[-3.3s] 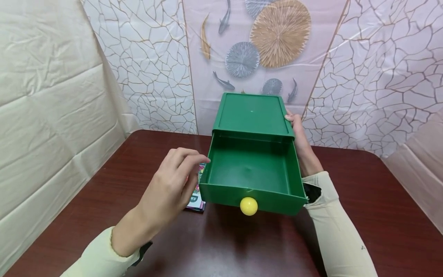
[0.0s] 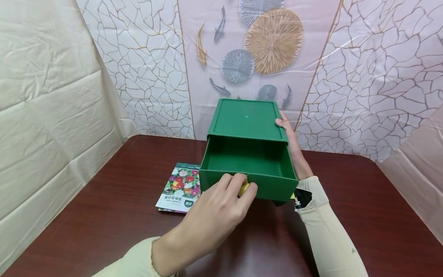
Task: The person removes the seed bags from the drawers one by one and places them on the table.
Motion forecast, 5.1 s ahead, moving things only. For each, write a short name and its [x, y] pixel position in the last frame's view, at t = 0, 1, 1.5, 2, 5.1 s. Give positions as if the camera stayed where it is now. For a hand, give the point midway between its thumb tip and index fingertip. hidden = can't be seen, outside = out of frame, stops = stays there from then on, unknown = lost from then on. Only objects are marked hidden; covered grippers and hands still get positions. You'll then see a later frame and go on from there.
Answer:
green plastic drawer with yellow knob: [248, 169] [248, 163] [248, 161] [248, 159] [248, 150]
left hand: [252, 193] [254, 181] [255, 174] [257, 167] [254, 156]

